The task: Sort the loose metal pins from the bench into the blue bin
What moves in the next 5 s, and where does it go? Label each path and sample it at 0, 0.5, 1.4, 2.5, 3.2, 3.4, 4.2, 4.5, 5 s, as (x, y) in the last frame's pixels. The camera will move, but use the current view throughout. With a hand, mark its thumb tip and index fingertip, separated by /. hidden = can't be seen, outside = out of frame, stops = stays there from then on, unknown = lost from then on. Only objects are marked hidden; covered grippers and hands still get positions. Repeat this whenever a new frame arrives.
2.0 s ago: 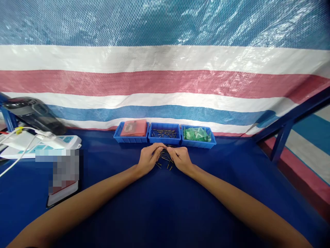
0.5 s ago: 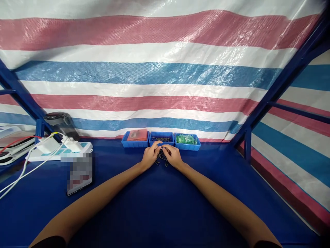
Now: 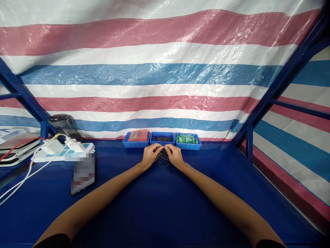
thin metal pin: (163, 147) (162, 147) (163, 147) (163, 147) (163, 147) (163, 147) (162, 147) (155, 136) hidden
left hand: (163, 147)/(162, 148) (159, 144)/(162, 145) (162, 147)/(164, 145) (162, 146)/(163, 146) (161, 147)/(164, 143) (160, 146)/(164, 144) (161, 147)/(161, 148) (155, 136)/(158, 136) (159, 142)/(160, 141)
right hand: (165, 147)/(163, 149) (164, 147)/(165, 153) (165, 149)/(162, 145) (164, 147)/(165, 152) (164, 148)/(166, 155) (164, 148)/(164, 153) (164, 148)/(163, 152) (163, 149)/(166, 157) (165, 146)/(167, 153)

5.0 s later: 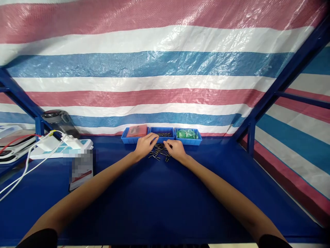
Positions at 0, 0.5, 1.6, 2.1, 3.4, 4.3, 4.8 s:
pile of loose metal pins: (160, 152) (161, 151) (164, 143) (162, 143) (159, 143) stops
left hand: (158, 138)/(160, 137) (156, 161)/(159, 148) (164, 148)/(166, 144) (159, 142)/(162, 140) (151, 138)/(155, 133) (155, 138)/(157, 135) (160, 142)/(160, 143)
right hand: (164, 142)/(167, 149) (166, 159)/(166, 153) (166, 148)/(164, 149) (167, 145)/(165, 146) (165, 136)/(163, 137) (166, 139)/(164, 139) (165, 140)/(163, 141)

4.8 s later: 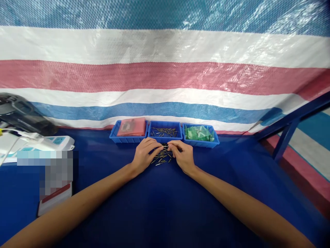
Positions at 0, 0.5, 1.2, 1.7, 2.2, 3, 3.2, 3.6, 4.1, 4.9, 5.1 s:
right hand: (170, 144)/(167, 144) (168, 145)/(165, 145) (165, 147)/(166, 153) (166, 147)/(167, 154) (167, 147)/(165, 149) (164, 150)/(161, 151) (164, 150)/(162, 151) (164, 151)/(161, 151) (164, 150)/(161, 152) (164, 149)/(162, 152) (165, 148)/(163, 152)

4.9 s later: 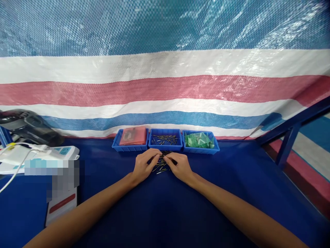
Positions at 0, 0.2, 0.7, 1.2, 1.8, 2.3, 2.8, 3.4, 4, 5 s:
left hand: (159, 155)/(163, 154) (158, 153)/(162, 152) (162, 157)/(163, 156) (162, 156)/(163, 155) (161, 155)/(162, 153) (156, 153)/(160, 152) (159, 155)/(162, 151) (159, 154)/(162, 147) (162, 155)/(162, 155) (162, 158)/(163, 153)

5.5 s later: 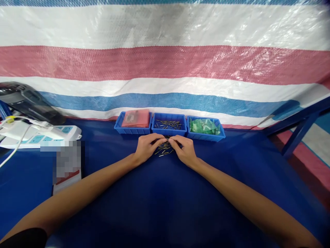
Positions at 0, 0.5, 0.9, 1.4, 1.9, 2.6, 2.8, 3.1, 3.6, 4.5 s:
thin metal pin: (168, 139) (167, 138) (166, 138) (166, 140) (168, 139) (168, 137) (169, 137) (167, 139) (167, 139) (164, 122)
left hand: (166, 140)/(165, 140) (160, 136)/(164, 136) (162, 138)/(166, 136) (167, 143)/(167, 138) (166, 141)/(164, 140) (160, 138)/(166, 135) (162, 139)/(168, 135) (165, 141)/(167, 141) (165, 140)/(164, 140) (160, 124)/(165, 120)
right hand: (170, 140)/(168, 143) (169, 140)/(172, 150) (169, 140)/(171, 149) (168, 142)/(164, 141) (172, 140)/(169, 141) (170, 141)/(170, 147) (172, 140)/(168, 140) (170, 141)/(166, 139) (171, 140)/(169, 142) (168, 142)/(170, 150)

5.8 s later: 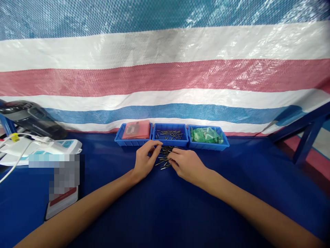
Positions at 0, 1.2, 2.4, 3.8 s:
left hand: (161, 147)/(162, 145) (160, 145)/(161, 143) (167, 151)/(169, 152) (164, 152)/(168, 148)
right hand: (171, 160)/(170, 162) (165, 168)/(165, 169) (171, 149)/(169, 149) (172, 150)/(173, 159)

